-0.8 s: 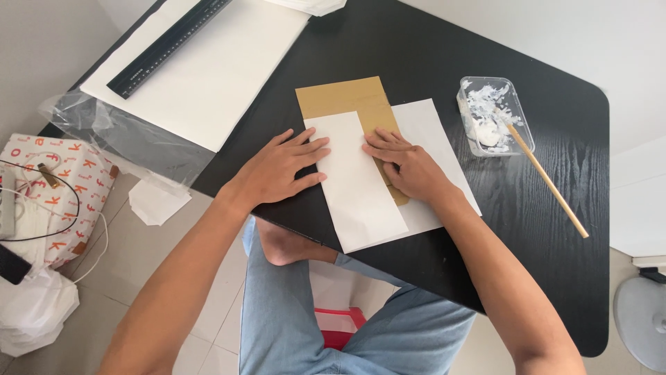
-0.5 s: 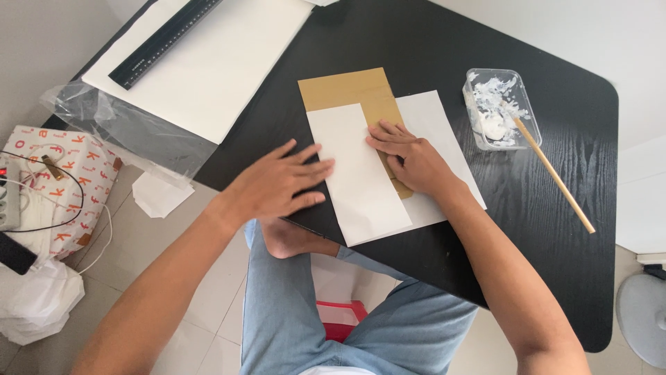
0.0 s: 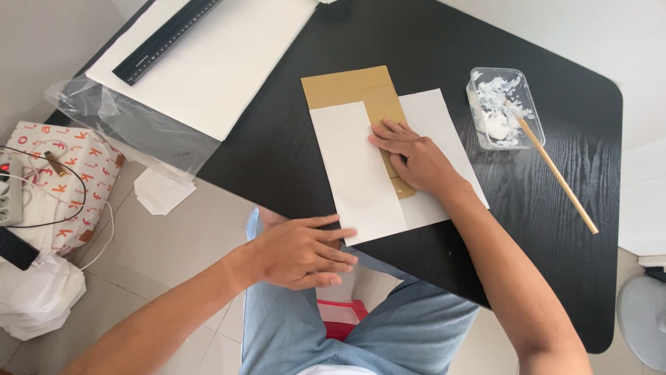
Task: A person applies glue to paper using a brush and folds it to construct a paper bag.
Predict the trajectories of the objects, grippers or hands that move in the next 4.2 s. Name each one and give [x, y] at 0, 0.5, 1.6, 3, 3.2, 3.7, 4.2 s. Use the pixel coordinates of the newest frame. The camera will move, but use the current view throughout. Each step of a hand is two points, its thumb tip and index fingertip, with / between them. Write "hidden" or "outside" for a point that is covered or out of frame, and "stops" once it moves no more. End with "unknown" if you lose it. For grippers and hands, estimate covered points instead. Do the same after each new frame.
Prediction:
left hand: [341, 280]/[352, 267] [345, 222]/[350, 209] [326, 195]/[331, 171] [347, 144]/[354, 124] [346, 146]/[354, 131] [342, 155]/[349, 149] [341, 153]/[348, 147]
right hand: [394, 151]/[369, 139] [391, 147]/[368, 136] [389, 148]/[365, 138] [392, 148]/[369, 137] [393, 147]/[370, 131] [391, 143]/[380, 115] [426, 131]/[450, 96]

